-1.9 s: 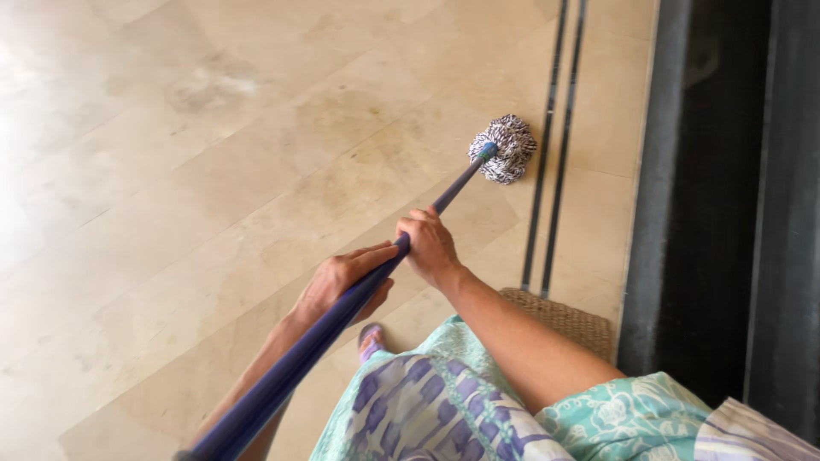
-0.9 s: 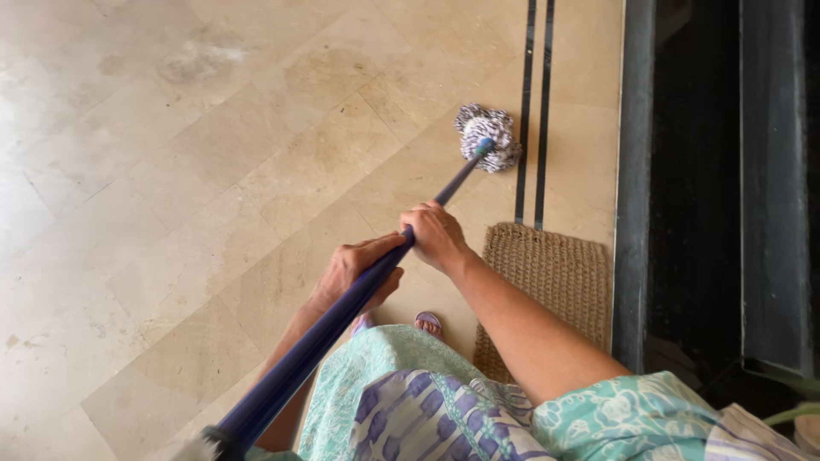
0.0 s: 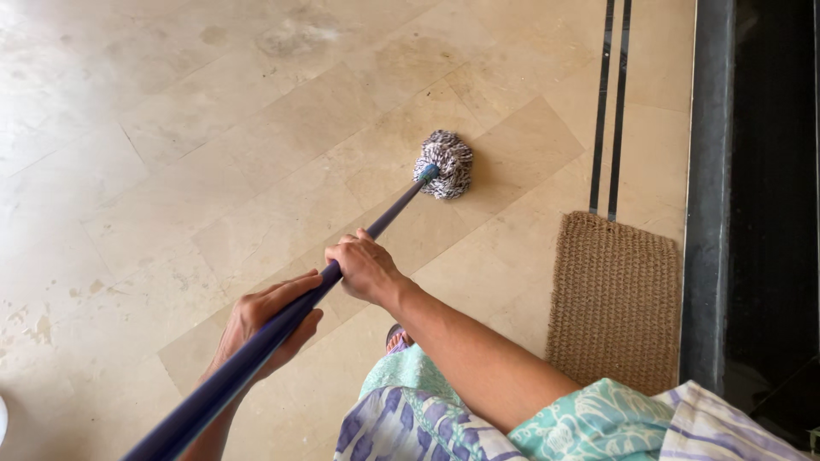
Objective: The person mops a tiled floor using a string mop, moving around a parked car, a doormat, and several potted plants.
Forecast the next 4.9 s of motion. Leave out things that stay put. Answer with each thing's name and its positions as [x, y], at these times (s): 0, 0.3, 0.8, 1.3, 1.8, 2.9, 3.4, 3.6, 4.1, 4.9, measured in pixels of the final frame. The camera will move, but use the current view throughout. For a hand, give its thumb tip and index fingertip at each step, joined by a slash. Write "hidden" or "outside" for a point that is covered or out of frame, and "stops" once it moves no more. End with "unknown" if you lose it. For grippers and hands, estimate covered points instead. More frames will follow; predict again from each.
string mop with blue handle: [328, 277] [372, 281] [423, 325] [186, 402] [117, 430] outside outside outside outside outside
left hand: [315, 315]/[315, 277] [364, 315]/[371, 281] [425, 355]/[426, 340] outside/[147, 430] outside/[75, 458] outside outside outside outside outside
right hand: [342, 263]/[336, 268] [379, 260]/[375, 267] [424, 293]/[426, 291] [208, 368]/[211, 366] [159, 391]/[157, 401] outside [102, 426]/[102, 442] [205, 432]/[204, 438] outside [34, 415]/[21, 415]

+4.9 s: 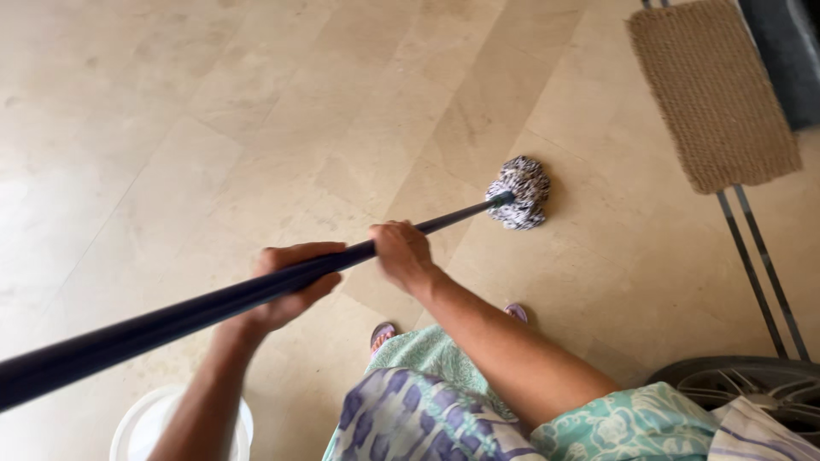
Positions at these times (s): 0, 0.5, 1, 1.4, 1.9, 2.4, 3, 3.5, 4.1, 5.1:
string mop with blue handle: [363, 251] [279, 297] [465, 233] [582, 217] [386, 263] [152, 353] [283, 324] [316, 333] [139, 368] [402, 323]
left hand: [335, 280]/[341, 248] [241, 335]/[250, 300] [455, 253]/[460, 225] [588, 241]/[595, 208] [364, 299]/[370, 264] [103, 416]/[100, 377] [250, 368]/[255, 333] [273, 382]/[283, 344] [74, 422]/[87, 387] [383, 339]/[410, 307]
right hand: [387, 242]/[376, 248] [308, 272]/[307, 284] [480, 220]/[472, 225] [575, 212]/[575, 216] [394, 252]/[393, 257] [180, 344]/[188, 335] [305, 304]/[317, 314] [339, 313]/[344, 320] [173, 347]/[183, 352] [404, 297]/[424, 285]

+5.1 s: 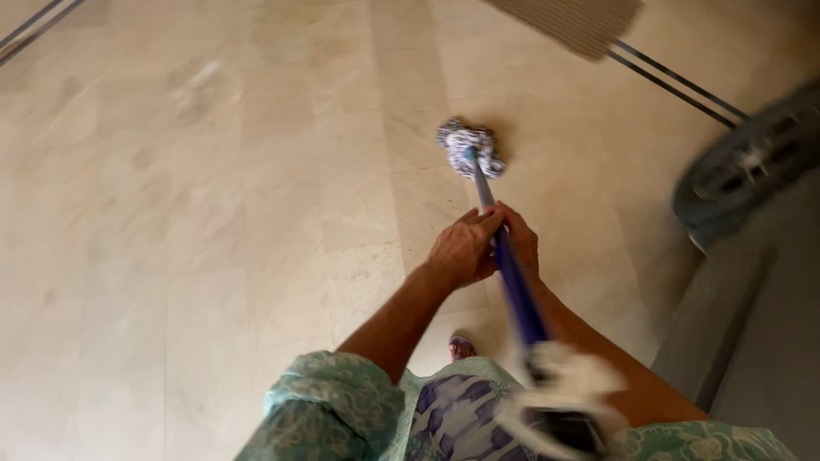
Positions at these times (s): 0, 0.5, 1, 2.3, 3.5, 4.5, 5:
string mop with blue handle: [501, 243] [483, 291] outside outside [611, 400] outside outside
left hand: [501, 258]/[503, 220] [471, 281]/[494, 261] outside outside/[463, 456] [616, 384]/[600, 378] outside outside
right hand: [483, 232]/[491, 211] [472, 299]/[480, 291] outside outside [605, 406]/[621, 408] outside outside

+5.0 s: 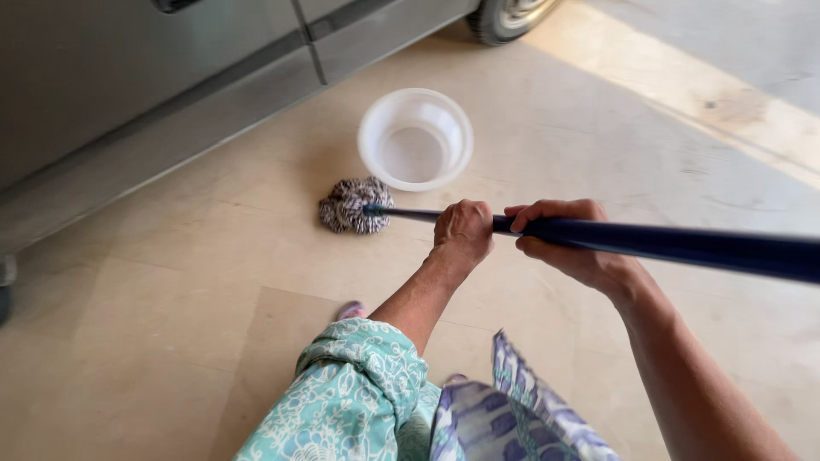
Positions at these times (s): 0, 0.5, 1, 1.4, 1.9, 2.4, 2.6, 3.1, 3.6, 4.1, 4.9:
string mop with blue handle: [504, 224] [588, 258] [516, 230] [473, 249] [678, 191] [582, 276] [505, 334] [597, 251] [728, 162] [716, 96] [630, 24]
left hand: [476, 230]/[479, 232] [553, 264]/[550, 256] [493, 248]/[492, 242] [451, 253]/[448, 259] [633, 205]/[628, 212] [544, 281]/[537, 277] [469, 334]/[466, 338] [546, 253]/[548, 259] [669, 170]/[663, 167] [684, 107]/[669, 115] [603, 83]/[576, 52]
right hand: [521, 242]/[516, 231] [617, 283]/[623, 276] [539, 236]/[547, 230] [506, 258]/[503, 250] [734, 188]/[738, 181] [643, 283]/[645, 277] [556, 352]/[555, 348] [668, 249]/[667, 245] [797, 165]/[804, 158] [774, 84]/[777, 75] [626, 35]/[624, 30]

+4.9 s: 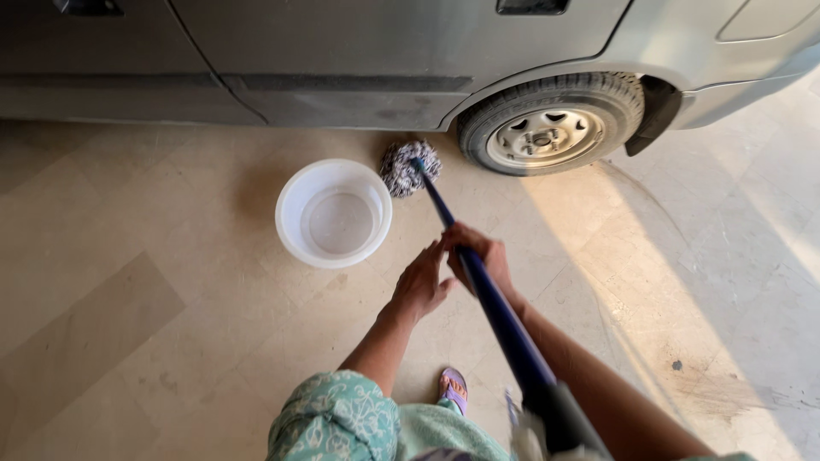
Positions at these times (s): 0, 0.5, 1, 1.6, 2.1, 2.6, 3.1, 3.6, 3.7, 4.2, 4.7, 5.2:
string mop with blue handle: [461, 246] [469, 298] [437, 338] [468, 274] [422, 290] [258, 381] [344, 282] [612, 284] [611, 309] [545, 276] [530, 287] [460, 299]
left hand: [452, 280]/[439, 234] [463, 281]/[464, 263] [456, 349]/[446, 324] [489, 275]/[486, 260] [426, 291]/[423, 275] [232, 408]/[244, 384] [355, 295]/[357, 282] [598, 318]/[578, 238] [606, 344]/[591, 255] [526, 263]/[518, 263] [505, 278]/[510, 269] [457, 296]/[449, 284]
right hand: [453, 253]/[449, 248] [455, 309]/[448, 298] [472, 326]/[481, 324] [474, 249]/[473, 258] [424, 287]/[425, 273] [260, 386]/[279, 364] [352, 292]/[358, 278] [577, 267]/[582, 269] [646, 271]/[653, 262] [642, 285]/[634, 308] [639, 279]/[630, 293] [512, 285]/[493, 289]

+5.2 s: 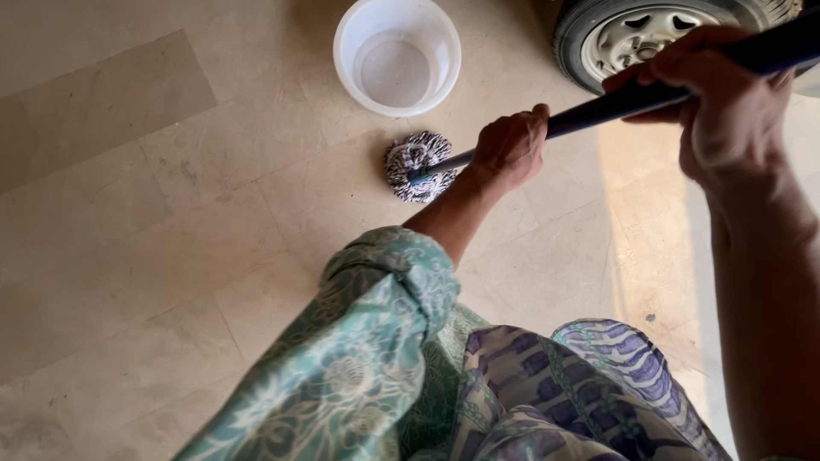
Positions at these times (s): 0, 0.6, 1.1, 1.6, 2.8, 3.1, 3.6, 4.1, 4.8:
string mop with blue handle: [564, 122] [398, 148] [505, 196] [457, 197] [395, 253] [553, 321] [651, 427] [306, 327] [497, 378]
left hand: [536, 142]/[533, 128] [379, 150]/[376, 141] [473, 191]/[474, 188] [421, 189]/[424, 182] [371, 234]/[371, 226] [517, 291]/[512, 281] [595, 384]/[596, 378] [293, 309]/[294, 294] [457, 337]/[458, 322]
right hand: [685, 69]/[661, 69] [415, 150]/[425, 144] [551, 209]/[561, 200] [487, 216]/[490, 206] [401, 294]/[406, 280] [594, 388]/[593, 375] outside [308, 373]/[310, 358] [529, 454]/[534, 433]

